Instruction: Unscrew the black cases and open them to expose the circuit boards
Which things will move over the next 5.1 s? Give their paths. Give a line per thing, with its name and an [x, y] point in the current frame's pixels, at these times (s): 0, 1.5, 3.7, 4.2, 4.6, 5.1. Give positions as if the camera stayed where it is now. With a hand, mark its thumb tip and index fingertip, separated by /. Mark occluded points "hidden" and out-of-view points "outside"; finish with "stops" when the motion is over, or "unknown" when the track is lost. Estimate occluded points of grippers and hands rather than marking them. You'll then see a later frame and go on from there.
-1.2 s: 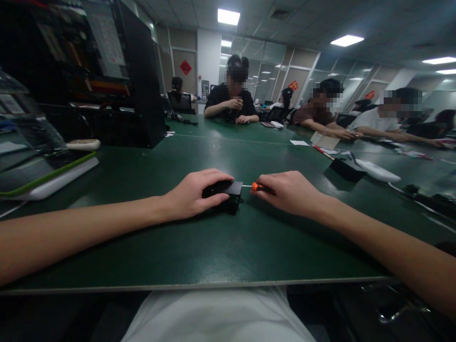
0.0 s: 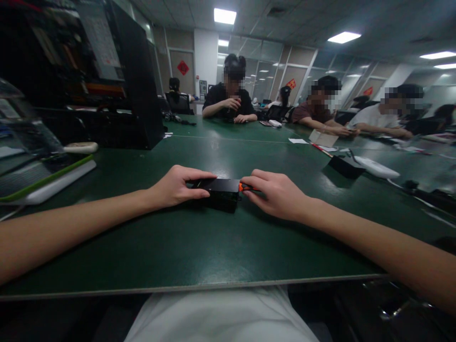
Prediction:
orange and black screwdriver: [243, 187] [244, 186] [244, 201] stops
flat black case lid: [219, 184] [208, 162] [206, 172] [201, 169] [206, 164] [208, 168]
left hand: [210, 193]/[216, 178] [204, 160]/[205, 163] [197, 174]/[197, 163] [199, 164]/[197, 161] [202, 164]/[204, 160] [203, 163]/[206, 164]

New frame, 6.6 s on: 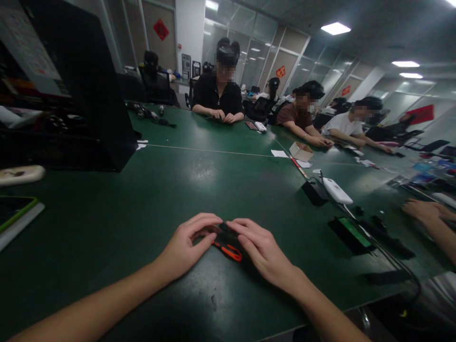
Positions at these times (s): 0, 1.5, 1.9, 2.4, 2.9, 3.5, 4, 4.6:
flat black case lid: [222, 231] [341, 240] [336, 239] [335, 236] [330, 228] stops
left hand: [216, 234]/[223, 227] [208, 240]/[219, 244] [208, 241]/[220, 247] [210, 241]/[221, 247] [209, 243]/[220, 249] stops
right hand: [240, 237]/[224, 225] [352, 233]/[349, 228] [350, 233]/[347, 227] [353, 234]/[354, 231] [333, 229]/[343, 217] [337, 220]/[341, 219] [334, 221]/[339, 211] [338, 219]/[336, 215]

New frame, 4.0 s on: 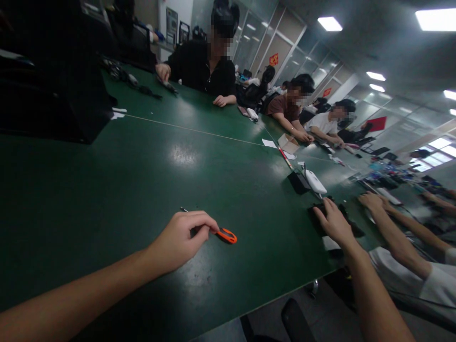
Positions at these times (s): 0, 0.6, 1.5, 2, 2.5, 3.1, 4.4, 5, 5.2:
orange and black screwdriver: [219, 232] [219, 232] [219, 232] [216, 230] [215, 238] [242, 191] [264, 128] [225, 169] [223, 171]
closed black plastic case: [298, 183] [298, 183] [297, 181] [264, 172] [189, 211] [197, 219] [196, 204] stops
left hand: [208, 228]/[219, 235] [208, 229]/[219, 237] [207, 226]/[217, 232] [204, 216]/[212, 222] [198, 204]/[199, 194] [202, 231]/[206, 203] [200, 209]/[200, 194] stops
right hand: [316, 208]/[320, 200] [321, 207]/[317, 204] [296, 182]/[302, 182] [266, 177]/[265, 170] [227, 259]/[210, 221] [244, 179]/[240, 172] [267, 85]/[238, 103] [237, 121]/[227, 150] [234, 123]/[224, 151]

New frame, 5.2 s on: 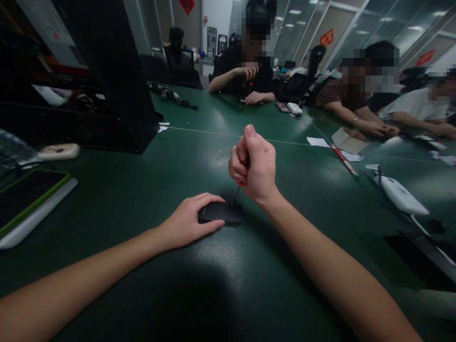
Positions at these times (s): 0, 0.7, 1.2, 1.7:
right hand: [253, 123]/[244, 157] [239, 130]/[236, 161] [256, 122]/[248, 153] [247, 123]/[244, 155]

